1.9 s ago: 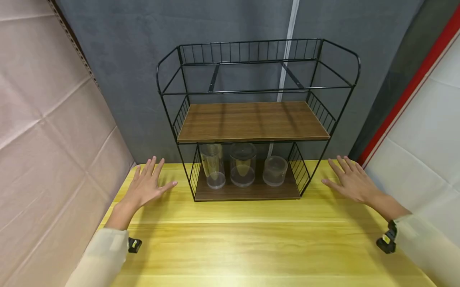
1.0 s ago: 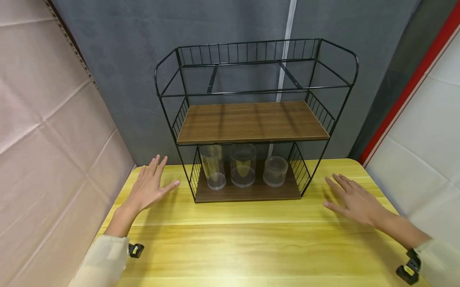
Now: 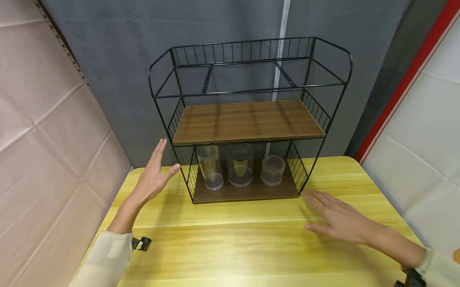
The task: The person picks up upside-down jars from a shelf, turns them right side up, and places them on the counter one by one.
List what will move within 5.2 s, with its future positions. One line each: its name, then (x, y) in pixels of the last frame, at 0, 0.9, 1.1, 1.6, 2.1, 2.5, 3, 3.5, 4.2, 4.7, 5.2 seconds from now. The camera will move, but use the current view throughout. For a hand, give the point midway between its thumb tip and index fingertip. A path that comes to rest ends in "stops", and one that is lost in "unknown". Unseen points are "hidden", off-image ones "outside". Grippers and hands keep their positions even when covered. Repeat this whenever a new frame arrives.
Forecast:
short clear plastic jar: (272, 171) (272, 171) (272, 171) (272, 171) (271, 171) (271, 171) (271, 173) (270, 179) (262, 187) (248, 190) (242, 187)
left hand: (170, 152) (173, 129) (176, 127) (180, 123) (181, 123) (181, 123) (180, 124) (175, 126) (167, 156) (224, 187) (234, 195)
right hand: (304, 210) (277, 177) (274, 173) (272, 168) (269, 166) (270, 165) (271, 168) (270, 174) (265, 180) (256, 184) (252, 181)

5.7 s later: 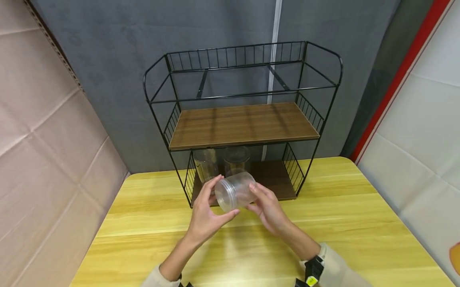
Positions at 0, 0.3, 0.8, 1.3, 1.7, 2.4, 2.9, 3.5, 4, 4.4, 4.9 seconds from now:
short clear plastic jar: (235, 192) (234, 194) (227, 198) (210, 206) (202, 213) (191, 222) (191, 221) (187, 220) stops
left hand: (229, 195) (229, 195) (221, 197) (208, 204) (200, 210) (190, 218) (198, 211) (223, 183) (235, 170) (237, 163) (238, 156)
right hand: (245, 185) (246, 188) (254, 190) (273, 188) (297, 179) (320, 135) (310, 122) stops

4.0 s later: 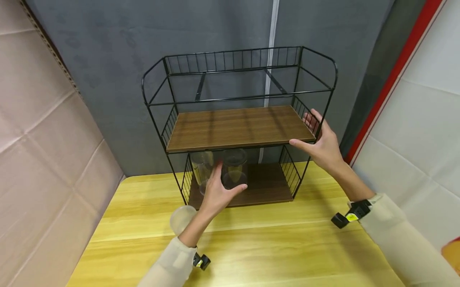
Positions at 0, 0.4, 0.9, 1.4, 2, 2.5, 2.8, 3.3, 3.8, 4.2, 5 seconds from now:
wide clear plastic jar: (235, 169) (235, 169) (237, 169) (239, 170) (242, 177) (244, 182) (244, 184) (245, 184) (245, 180) (253, 182) (277, 186)
left hand: (233, 172) (235, 165) (235, 158) (238, 159) (238, 166) (234, 172) (228, 174) (217, 176) (214, 173) (219, 181) (158, 164)
right hand: (303, 125) (303, 125) (303, 126) (303, 126) (303, 125) (306, 128) (310, 142) (284, 179) (270, 184) (279, 181) (293, 182)

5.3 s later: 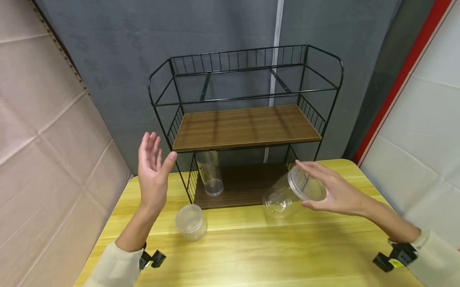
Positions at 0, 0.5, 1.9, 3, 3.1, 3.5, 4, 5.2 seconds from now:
wide clear plastic jar: (294, 191) (309, 205) (312, 207) (320, 202) stops
left hand: (158, 144) (177, 132) (183, 131) stops
right hand: (300, 184) (309, 194) (304, 197) (245, 178) (242, 176) (226, 168) (213, 162) (206, 160)

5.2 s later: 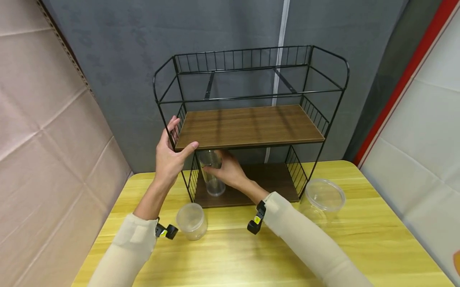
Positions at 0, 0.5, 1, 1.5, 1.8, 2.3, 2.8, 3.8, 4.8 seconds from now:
tall narrow clear plastic jar: (212, 172) (215, 178) (226, 185) (235, 188) (240, 188) (249, 182) (251, 182) (243, 183) (235, 194)
left hand: (187, 131) (187, 131) (182, 131) (168, 145) (182, 164) (211, 187) (221, 194) (212, 183) (227, 186)
right hand: (208, 159) (209, 164) (220, 172) (235, 174) (248, 172) (271, 168) (283, 166) (279, 176) (328, 140)

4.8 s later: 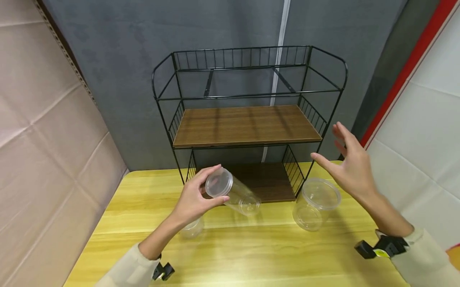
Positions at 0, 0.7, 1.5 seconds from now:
tall narrow clear plastic jar: (234, 192) (236, 202) (238, 208)
left hand: (225, 184) (237, 192) (244, 198)
right hand: (326, 140) (314, 128) (313, 126)

